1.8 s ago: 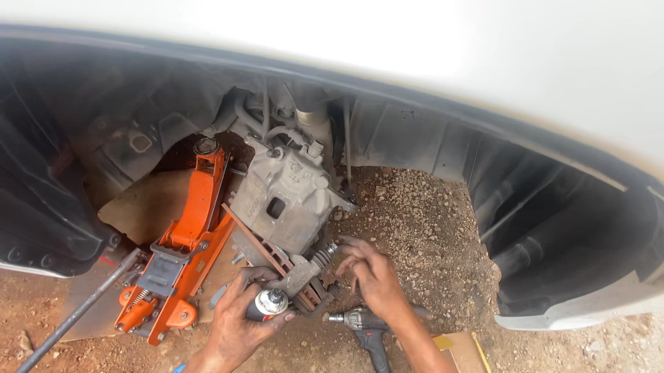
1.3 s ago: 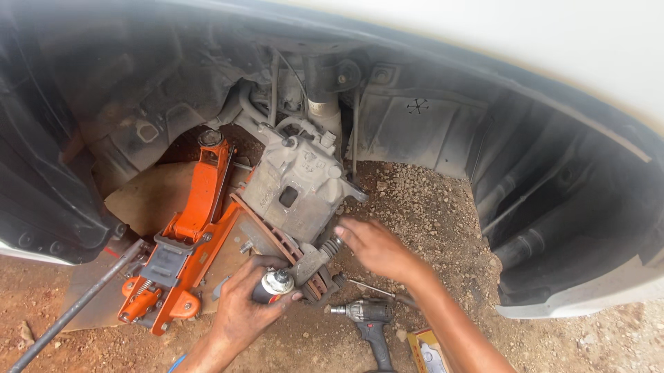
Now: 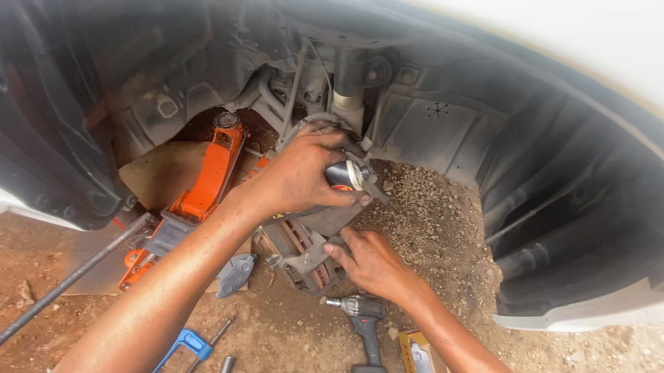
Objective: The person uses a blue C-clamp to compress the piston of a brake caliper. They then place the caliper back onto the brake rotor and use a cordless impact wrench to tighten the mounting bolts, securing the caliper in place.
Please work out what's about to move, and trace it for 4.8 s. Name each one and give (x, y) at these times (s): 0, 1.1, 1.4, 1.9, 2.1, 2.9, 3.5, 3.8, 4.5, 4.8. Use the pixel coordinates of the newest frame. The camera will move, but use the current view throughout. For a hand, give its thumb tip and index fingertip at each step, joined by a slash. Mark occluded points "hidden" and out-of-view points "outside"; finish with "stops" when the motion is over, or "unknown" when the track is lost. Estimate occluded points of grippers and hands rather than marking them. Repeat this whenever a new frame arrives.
black grease tube: (338, 178) (286, 210) (267, 184) (259, 180) (258, 179) (211, 209) (297, 308) (334, 350) (352, 312) (352, 313)
grey brake caliper: (330, 203) (335, 182) (312, 176) (305, 169) stops
left hand: (360, 206)/(342, 178) (327, 177)/(307, 193) (302, 129)/(283, 158) (280, 124)/(277, 152) (279, 125)/(275, 154) (225, 177)/(215, 197) unknown
right hand: (332, 251)/(342, 255) (355, 204)/(362, 204) (328, 191)/(339, 203) (348, 187)/(341, 205) (366, 231)/(364, 251) (345, 271)/(344, 286) (348, 273)/(351, 290) (352, 278)/(347, 283) (349, 272)/(347, 277) (403, 305)/(396, 307)

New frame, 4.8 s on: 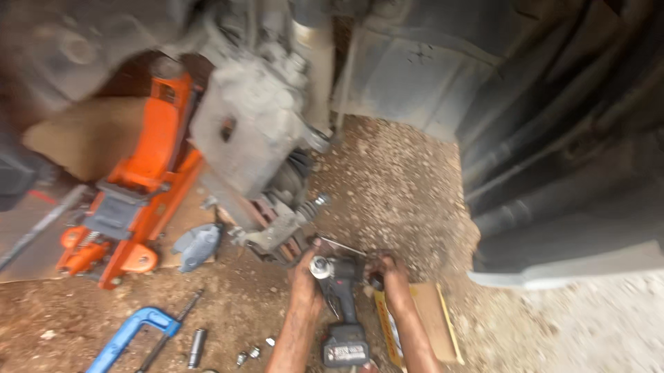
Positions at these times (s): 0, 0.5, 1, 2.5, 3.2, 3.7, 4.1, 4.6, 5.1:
black grease tube: (325, 278) (322, 293) (318, 285) (326, 278) (326, 269) (333, 267) (336, 263) (334, 271) (352, 260)
left hand: (320, 246)/(314, 242) (310, 259)/(320, 258) (317, 255)/(321, 257) (320, 252)/(316, 239) (318, 249)/(309, 246) (323, 247)/(314, 246) (323, 241)/(312, 241) (327, 249)/(312, 238) (340, 243)/(330, 256)
right hand: (377, 266)/(371, 268) (412, 316)/(409, 319) (330, 240)/(328, 236) (318, 236)/(318, 250) (340, 226)/(339, 233) (336, 229)/(331, 233) (341, 230)/(338, 237) stops

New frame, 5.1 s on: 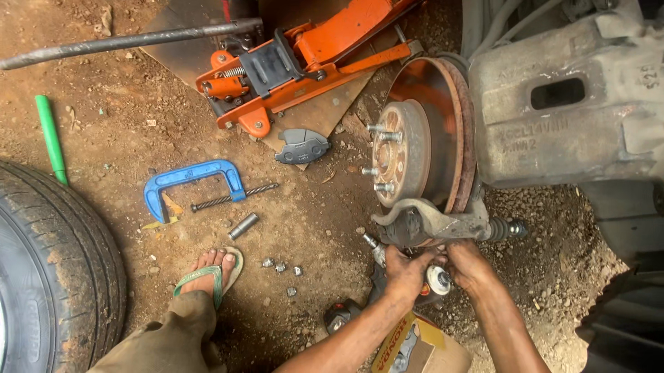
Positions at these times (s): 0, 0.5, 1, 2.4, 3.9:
black grease tube: (435, 282) (441, 306) (349, 314) (430, 311) (403, 305)
caliper slide pin: hidden (479, 248) (457, 290) (482, 343) (443, 314)
left hand: (437, 259)/(413, 258) (448, 273)/(444, 268) (342, 256)/(357, 282) (439, 330)/(444, 312) (397, 280)/(394, 312)
right hand: (442, 244)/(436, 250) (492, 248)/(479, 260) (455, 315)/(444, 316) outside/(501, 360) (447, 339)/(446, 329)

